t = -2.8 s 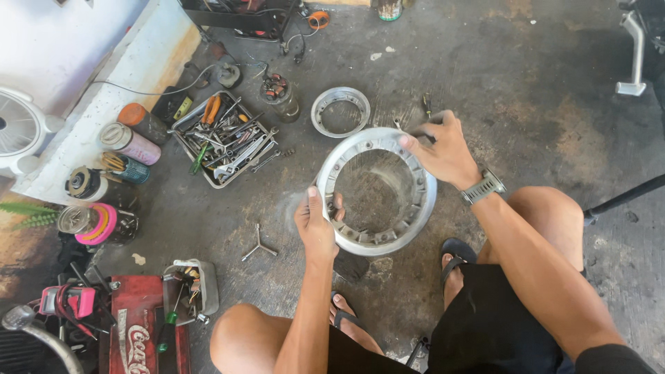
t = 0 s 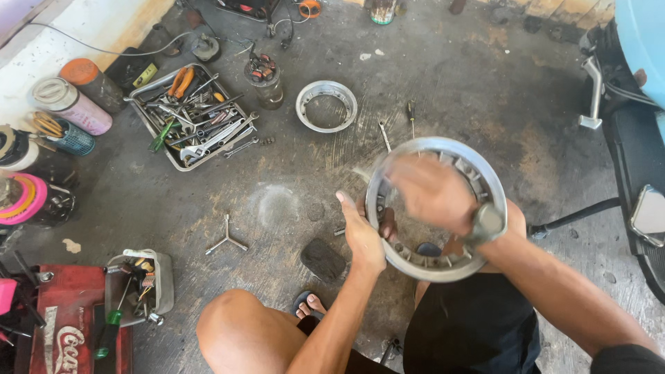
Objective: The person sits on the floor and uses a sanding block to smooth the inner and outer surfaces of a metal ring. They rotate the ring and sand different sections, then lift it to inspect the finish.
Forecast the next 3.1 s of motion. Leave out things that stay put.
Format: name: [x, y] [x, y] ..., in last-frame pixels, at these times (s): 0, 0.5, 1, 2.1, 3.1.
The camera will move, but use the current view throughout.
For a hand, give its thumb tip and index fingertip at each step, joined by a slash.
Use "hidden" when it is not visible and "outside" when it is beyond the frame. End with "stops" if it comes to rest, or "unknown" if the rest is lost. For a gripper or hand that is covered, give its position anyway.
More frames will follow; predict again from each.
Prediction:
small dark sanding block: [398, 171] [400, 171] [405, 165] [389, 191] [387, 190]
right hand: [504, 161]/[498, 171] [503, 167]/[499, 177] [506, 168]/[502, 179] [505, 176]/[501, 187] [504, 174]/[500, 185]

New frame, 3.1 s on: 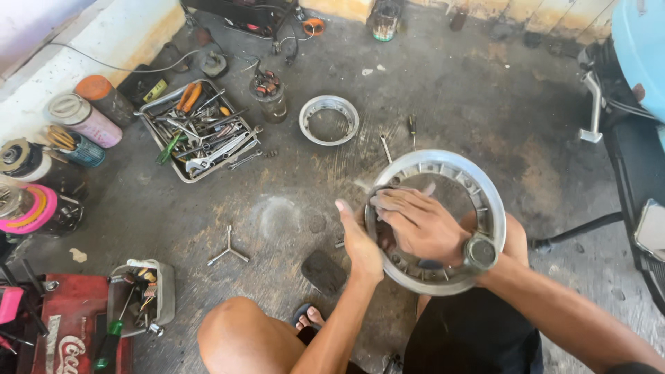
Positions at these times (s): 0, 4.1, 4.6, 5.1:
large silver metal wheel rim ring: [436, 222] [409, 209] [388, 219] [352, 178]
small dark sanding block: [382, 199] [435, 190] [376, 191] [446, 146]
left hand: [314, 218]/[317, 224] [296, 207]/[300, 215] [280, 207]/[284, 216] [272, 187]/[278, 197]
right hand: [497, 183]/[492, 193] [538, 175]/[534, 187] [479, 175]/[476, 189] [533, 140]/[530, 151]

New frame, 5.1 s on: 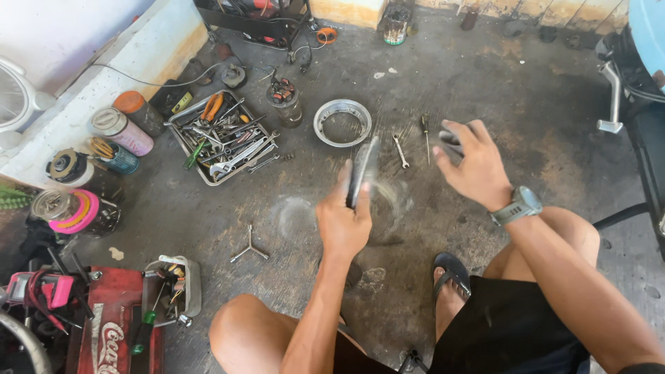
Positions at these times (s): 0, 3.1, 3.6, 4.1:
large silver metal wheel rim ring: [361, 175] [455, 214] stops
small dark sanding block: [451, 142] [429, 170] [419, 179] [405, 192]
left hand: [287, 184]/[292, 192] [344, 211]/[347, 217] unknown
right hand: [536, 134]/[532, 143] [514, 164]/[508, 172] [519, 164]/[511, 173] [512, 167]/[503, 176]

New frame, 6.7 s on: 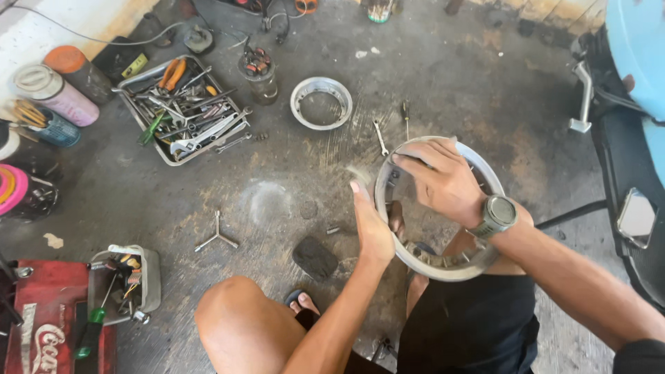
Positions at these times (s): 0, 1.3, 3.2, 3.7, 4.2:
small dark sanding block: [409, 160] [404, 179] [411, 175] [417, 159] [422, 160]

